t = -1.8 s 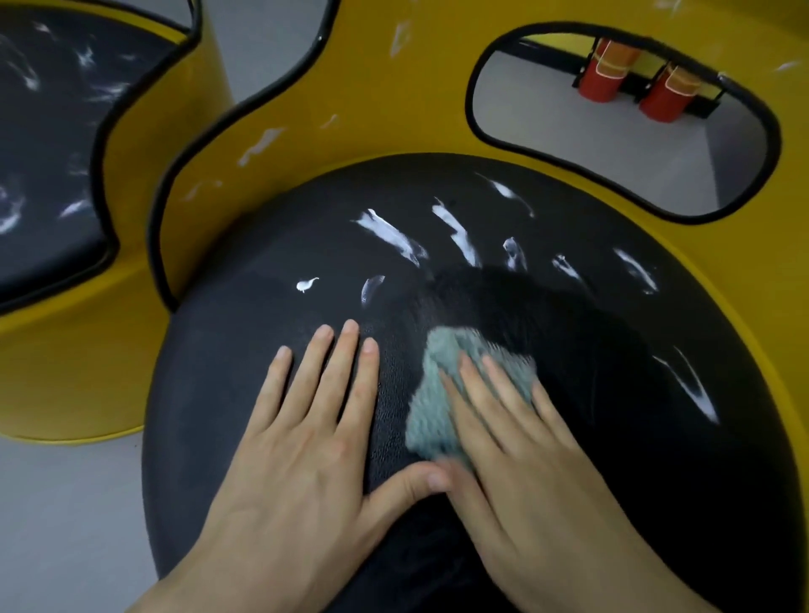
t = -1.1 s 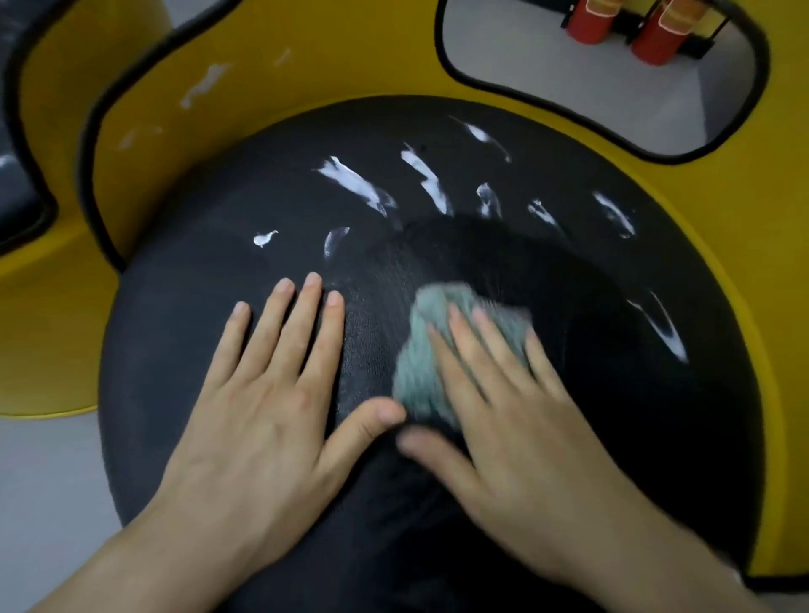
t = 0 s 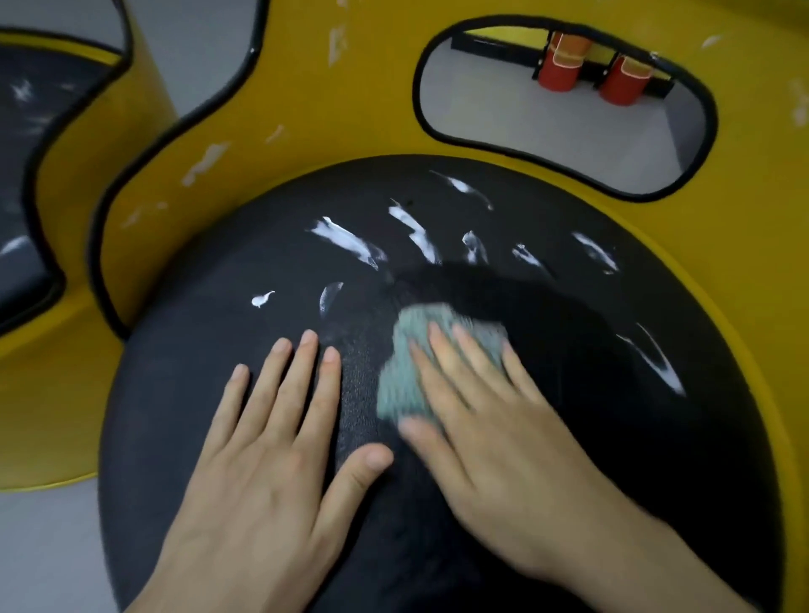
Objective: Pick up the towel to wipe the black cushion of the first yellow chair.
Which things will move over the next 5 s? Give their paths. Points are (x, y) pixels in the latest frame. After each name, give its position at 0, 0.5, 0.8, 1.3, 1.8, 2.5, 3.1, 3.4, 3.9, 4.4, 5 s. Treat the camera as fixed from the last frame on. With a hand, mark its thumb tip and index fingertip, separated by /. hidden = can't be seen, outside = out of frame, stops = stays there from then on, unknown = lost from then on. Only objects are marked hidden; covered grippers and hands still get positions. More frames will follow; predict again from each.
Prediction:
green knitted towel: (430, 356) (436, 427) (499, 404) (465, 410) (473, 319) (456, 470) (423, 384) (425, 369) (349, 368) (354, 367) (336, 337)
left hand: (374, 432)/(327, 360) (380, 435)/(332, 357) (374, 433)/(334, 356) (381, 437)/(333, 358) (385, 442)/(328, 361) (363, 430)/(322, 359) (274, 398)/(222, 340) (302, 426)/(219, 319) (323, 402)/(230, 298) (323, 395)/(228, 309) (323, 392)/(229, 312)
right hand: (403, 407)/(407, 332) (429, 482)/(406, 437) (520, 388)/(497, 366) (437, 454)/(453, 365) (470, 349)/(470, 288) (461, 519)/(456, 431) (433, 406)/(424, 357) (421, 391)/(420, 346) (356, 404)/(335, 341) (356, 389)/(345, 346) (333, 363)/(325, 316)

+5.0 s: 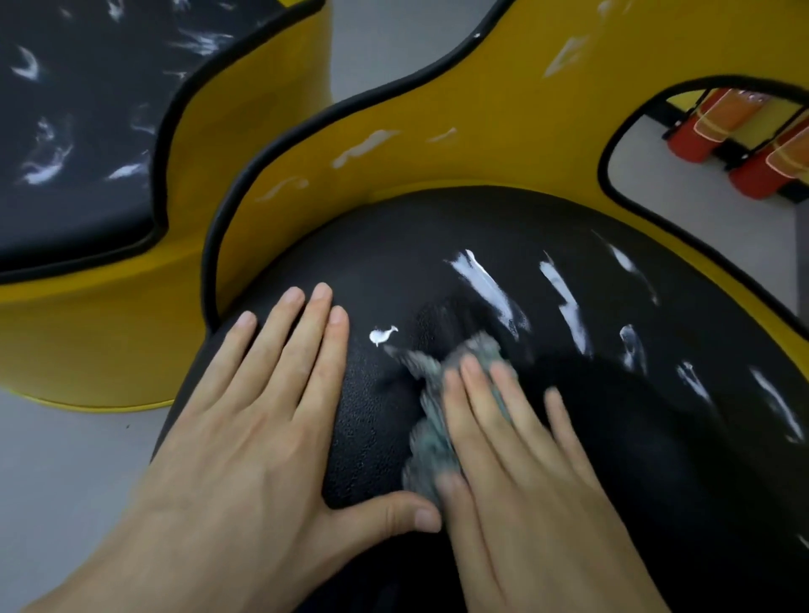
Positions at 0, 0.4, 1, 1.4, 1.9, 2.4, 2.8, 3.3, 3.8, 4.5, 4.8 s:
green knitted towel: (454, 413) (469, 462) (459, 467) (452, 443) (420, 387) (374, 368) (355, 301) (365, 362) (388, 419) (362, 381) (345, 252)
left hand: (435, 496)/(332, 330) (430, 486)/(334, 326) (405, 458)/(341, 312) (403, 449)/(339, 310) (410, 452)/(326, 316) (401, 476)/(308, 286) (378, 454)/(292, 277) (388, 435)/(298, 298) (358, 452)/(272, 272) (355, 452)/(271, 271) (355, 438)/(263, 269)
right hand: (448, 452)/(441, 375) (454, 500)/(453, 419) (414, 525)/(444, 421) (422, 494)/(439, 399) (389, 446)/(417, 350) (343, 431)/(374, 326) (326, 321)/(359, 235) (327, 422)/(365, 307) (343, 504)/(371, 391) (339, 467)/(347, 350) (323, 278)/(342, 205)

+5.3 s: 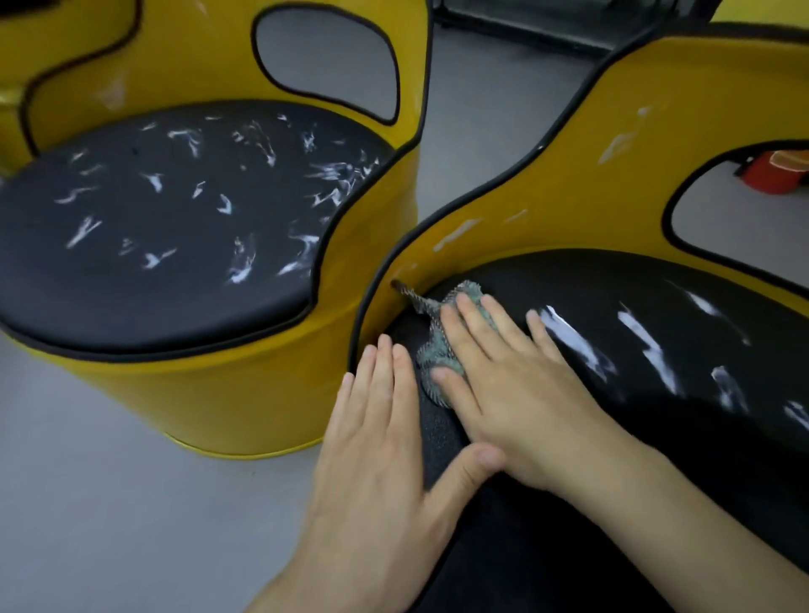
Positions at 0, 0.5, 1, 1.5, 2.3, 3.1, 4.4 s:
green knitted towel: (449, 335) (438, 376) (428, 377) (503, 414) (595, 502) (525, 416) (470, 330)
left hand: (491, 463)/(392, 326) (487, 445)/(387, 309) (490, 447)/(400, 314) (485, 472)/(386, 340) (515, 502)/(395, 343) (488, 488)/(398, 342) (501, 488)/(399, 344)
right hand: (447, 366)/(446, 298) (445, 416)/(429, 348) (431, 445)/(398, 369) (503, 460)/(489, 367) (601, 575)/(582, 479) (484, 502)/(477, 407) (434, 380)/(432, 313)

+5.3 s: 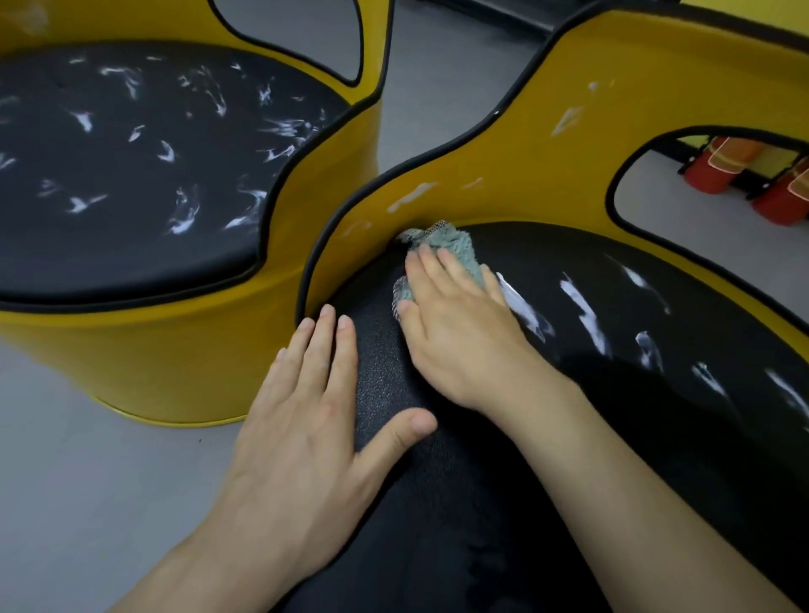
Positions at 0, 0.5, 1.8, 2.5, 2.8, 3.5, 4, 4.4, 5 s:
green knitted towel: (439, 260) (442, 273) (430, 259) (571, 362) (551, 346) (516, 272) (522, 295) (523, 345) (511, 303)
left hand: (424, 422)/(343, 296) (428, 425)/(350, 295) (421, 426)/(340, 292) (493, 379)/(425, 296) (500, 340)/(448, 265) (481, 328)/(440, 274) (472, 323)/(440, 274) (474, 322)/(442, 272) (461, 317)/(444, 267)
right hand: (404, 292)/(410, 242) (411, 300)/(417, 249) (395, 280)/(401, 228) (520, 409)/(529, 341) (509, 379)/(516, 317) (473, 292)/(493, 241) (481, 314)/(499, 260) (472, 395)/(483, 331) (472, 347)/(482, 285)

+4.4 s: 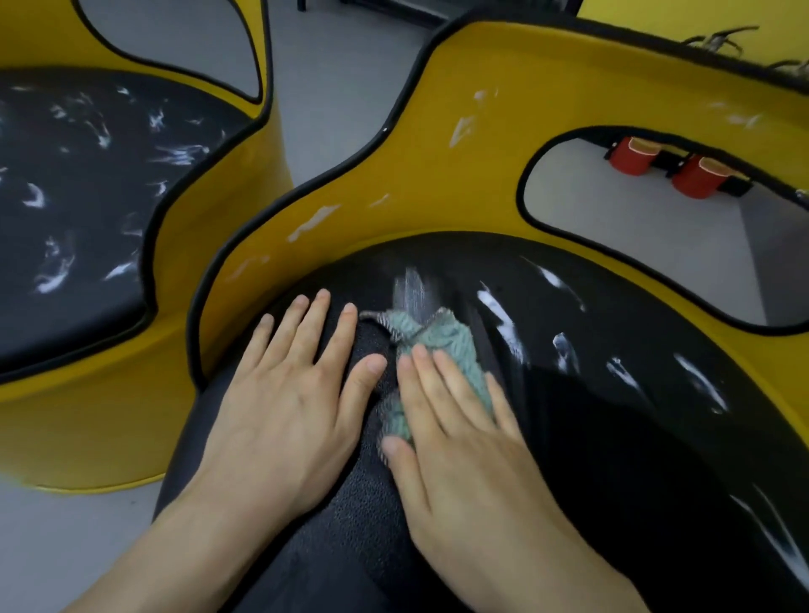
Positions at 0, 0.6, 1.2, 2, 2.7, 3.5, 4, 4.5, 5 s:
green knitted towel: (435, 369) (418, 327) (426, 297) (410, 279) (404, 299) (430, 325) (417, 289) (416, 296) (424, 321)
left hand: (376, 355)/(351, 298) (363, 351)/(351, 294) (387, 366)/(350, 293) (380, 405)/(343, 331) (371, 388)/(340, 334) (378, 391)/(342, 329) (380, 397)/(340, 336) (385, 399)/(344, 326) (385, 399)/(346, 326)
right hand: (383, 432)/(396, 357) (378, 381)/(391, 310) (387, 334)/(402, 275) (350, 344)/(393, 251) (394, 348)/(383, 280) (403, 361)/(417, 325) (405, 314)/(404, 288) (397, 331)/(405, 299) (388, 354)/(412, 306)

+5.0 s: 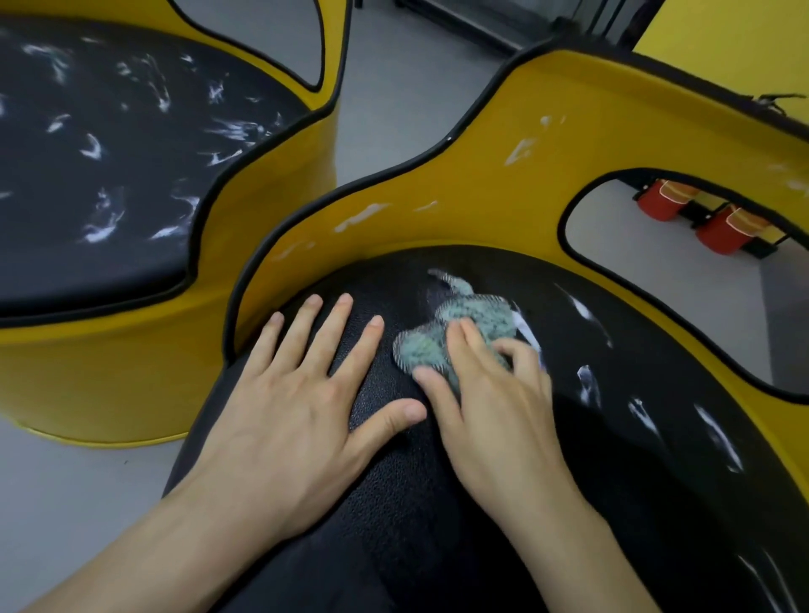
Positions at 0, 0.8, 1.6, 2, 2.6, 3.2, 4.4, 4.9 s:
green knitted towel: (458, 332) (454, 276) (451, 376) (447, 268) (436, 259) (446, 253) (453, 291) (464, 348)
left hand: (414, 403)/(378, 325) (414, 402)/(378, 320) (408, 406)/(368, 337) (410, 408)/(372, 328) (425, 406)/(382, 308) (430, 386)/(387, 288) (393, 371)/(374, 294) (366, 364)/(349, 285)
right hand: (420, 359)/(445, 315) (430, 307)/(436, 289) (424, 438)/(426, 394) (427, 294)/(435, 276) (419, 281)/(425, 270) (433, 279)/(436, 265) (437, 322)/(450, 293) (444, 398)/(461, 337)

